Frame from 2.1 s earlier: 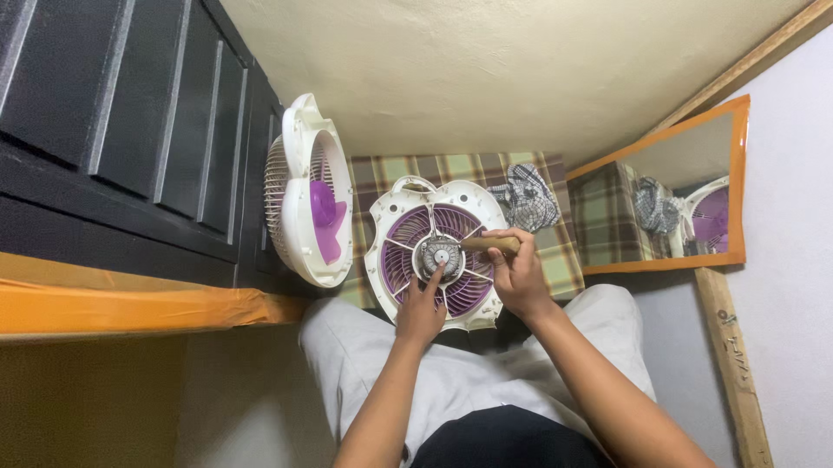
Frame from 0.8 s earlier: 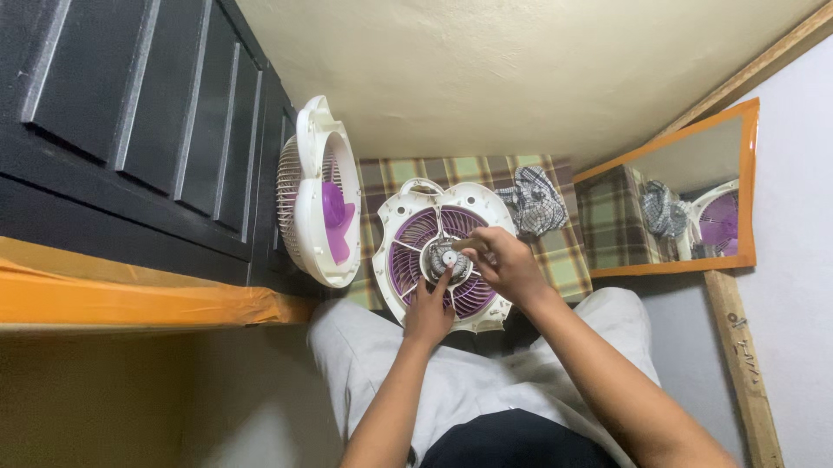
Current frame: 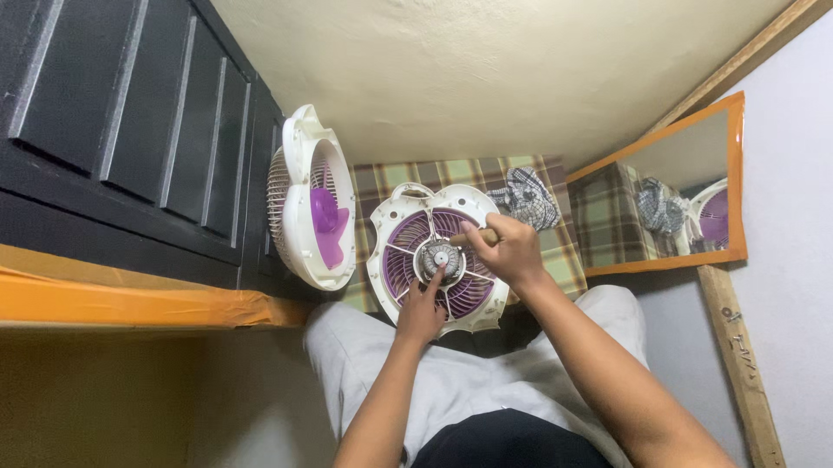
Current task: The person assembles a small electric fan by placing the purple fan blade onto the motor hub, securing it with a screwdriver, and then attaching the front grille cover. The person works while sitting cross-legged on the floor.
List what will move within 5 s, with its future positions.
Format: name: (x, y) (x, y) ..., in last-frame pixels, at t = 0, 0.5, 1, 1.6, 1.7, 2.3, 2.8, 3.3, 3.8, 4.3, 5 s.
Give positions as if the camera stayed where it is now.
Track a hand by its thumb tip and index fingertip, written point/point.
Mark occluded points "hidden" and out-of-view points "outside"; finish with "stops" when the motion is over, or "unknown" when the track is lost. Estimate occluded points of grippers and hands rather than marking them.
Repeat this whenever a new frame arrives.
wooden-handled screwdriver: (465, 238) (539, 274) (535, 270) (530, 254) (526, 254) (514, 272) stops
purple fan blade: (325, 216) (325, 216) (325, 216) (325, 216) (325, 216) (325, 216) (325, 216) (324, 202) (374, 217) (452, 283) (449, 266)
left hand: (440, 312)/(442, 265) (439, 316)/(440, 268) (440, 314)/(441, 270) (442, 317)/(436, 272) (444, 315)/(435, 271) (440, 310)/(420, 275) (369, 235)/(350, 207) (343, 214)/(324, 181) (396, 225)/(356, 190) (468, 302)/(434, 264) (459, 286)/(423, 260)
right hand: (466, 224)/(491, 245) (583, 280)/(573, 286) (565, 290)/(566, 299) (554, 278)/(547, 283) (550, 279)/(546, 287) (535, 284)/(540, 279) (521, 277)/(525, 272) (489, 292)/(490, 280) (490, 290)/(491, 280) (487, 295)/(480, 286) (478, 288)/(472, 279)

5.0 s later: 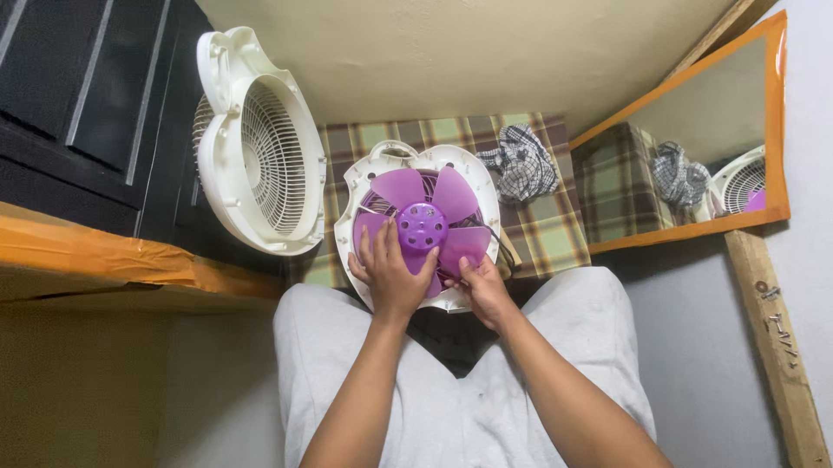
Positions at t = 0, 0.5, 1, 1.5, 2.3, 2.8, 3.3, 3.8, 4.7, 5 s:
left hand: (435, 252)/(391, 221) (433, 248)/(389, 217) (433, 245)/(390, 213) (433, 245)/(391, 213) (431, 245)/(390, 212) (431, 244)/(390, 212) (431, 244)/(390, 210) (432, 250)/(390, 213) (520, 295)/(528, 281) (652, 306)/(657, 293)
right hand: (461, 257)/(455, 246) (459, 254)/(454, 244) (459, 251)/(453, 243) (459, 252)/(452, 244) (458, 256)/(449, 251) (457, 256)/(449, 254) (456, 257)/(449, 254) (463, 257)/(463, 250) (569, 270)/(564, 263) (681, 288)/(676, 278)

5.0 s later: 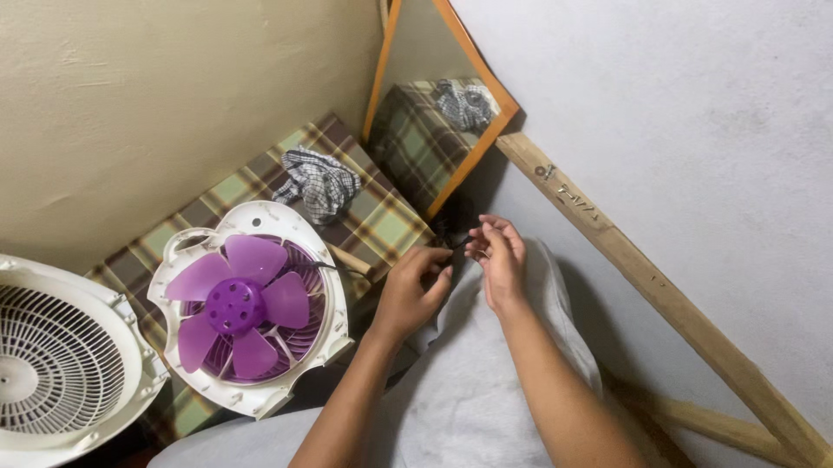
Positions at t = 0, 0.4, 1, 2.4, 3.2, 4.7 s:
small metal washer: hidden hidden hidden (326, 340) (291, 348) (284, 339)
left hand: (450, 272)/(449, 257) (543, 179)/(550, 153) (554, 166)/(569, 154) (320, 347)/(321, 336) (289, 358)/(287, 347) (286, 348)/(285, 340)
right hand: (488, 226)/(481, 220) (555, 194)/(534, 180) (567, 188)/(556, 166) (455, 216)/(427, 214) (380, 284)/(365, 286) (282, 351)/(270, 341)

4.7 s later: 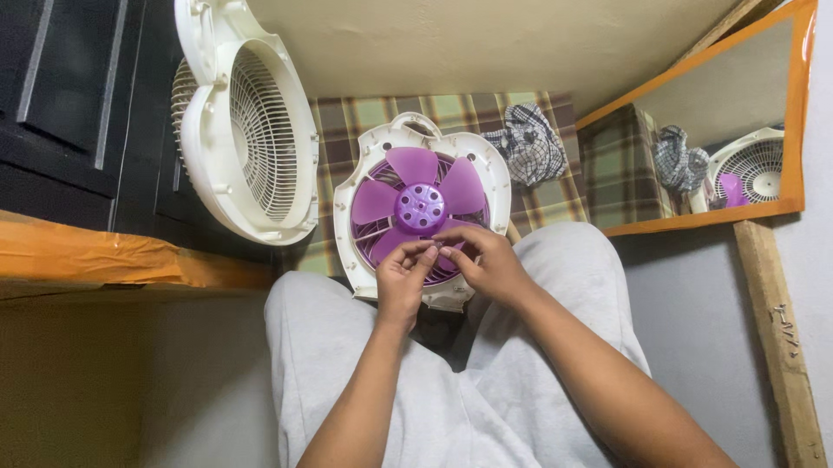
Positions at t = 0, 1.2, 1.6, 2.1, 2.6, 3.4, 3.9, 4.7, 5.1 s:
small metal washer: (433, 243) (413, 207) (415, 201) (415, 203) (416, 210) stops
small metal screw: (439, 243) (476, 207) (478, 206) (479, 203) (478, 204) (478, 201) (480, 202) (549, 196) (503, 214)
left hand: (432, 251)/(431, 243) (413, 211)/(410, 203) (404, 211)/(407, 197) (402, 228)/(419, 203) (405, 227)/(421, 209) (415, 204)/(406, 174) (407, 206)/(392, 180) (349, 264)/(332, 250) (358, 269)/(323, 249)
right hand: (445, 252)/(439, 237) (485, 205)/(475, 210) (488, 202)/(478, 209) (488, 201)/(479, 207) (488, 201)/(478, 206) (487, 201)/(478, 206) (491, 200)/(481, 204) (561, 200)/(553, 199) (509, 221)/(506, 215)

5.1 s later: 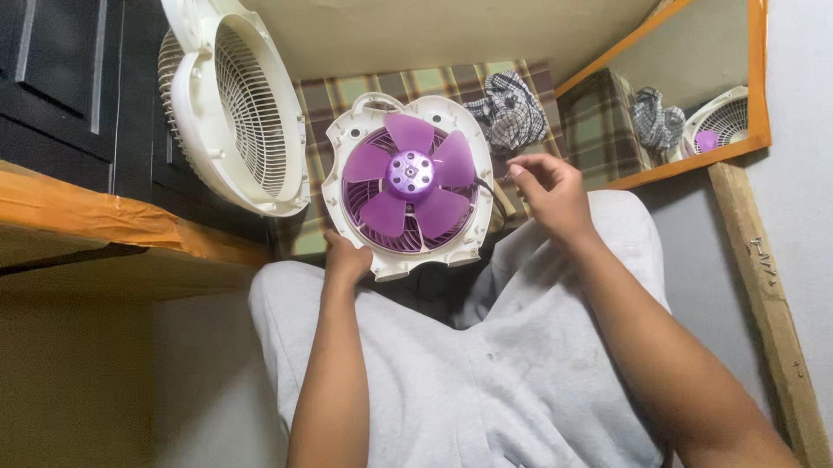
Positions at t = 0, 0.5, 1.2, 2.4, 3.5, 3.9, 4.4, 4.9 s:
wooden-handled screwdriver: (501, 199) hidden hidden (505, 192) (564, 134) (524, 110) (477, 124) (470, 126)
small metal screw: (508, 164) (424, 160) (412, 159) (414, 168) stops
left hand: (364, 246)/(327, 230) (381, 251)/(347, 242) (416, 177)/(408, 162) (415, 180)/(411, 163) (416, 179)/(401, 161) (419, 179)/(408, 166) stops
right hand: (514, 170)/(510, 165) (429, 164)/(426, 154) (421, 162)/(416, 152) (500, 151)/(501, 134) (580, 108)/(589, 106) (570, 96)/(591, 70) (501, 114)/(520, 81) (492, 113)/(511, 83)

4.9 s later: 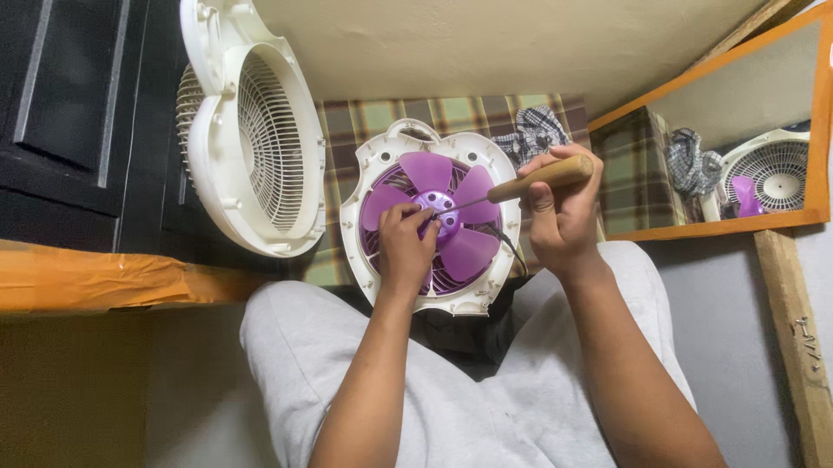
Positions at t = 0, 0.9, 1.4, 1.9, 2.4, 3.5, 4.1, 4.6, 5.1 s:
wooden-handled screwdriver: (505, 192) (441, 186) (460, 183) (466, 180) (456, 187) (459, 185) (440, 186) stops
right hand: (531, 184)/(553, 152) (430, 186)/(425, 149) (474, 181)/(475, 140) (459, 178)/(471, 148) (469, 181)/(453, 153) (476, 189)/(468, 150) (438, 188)/(446, 164) (438, 185)/(437, 154) (440, 179)/(428, 153)

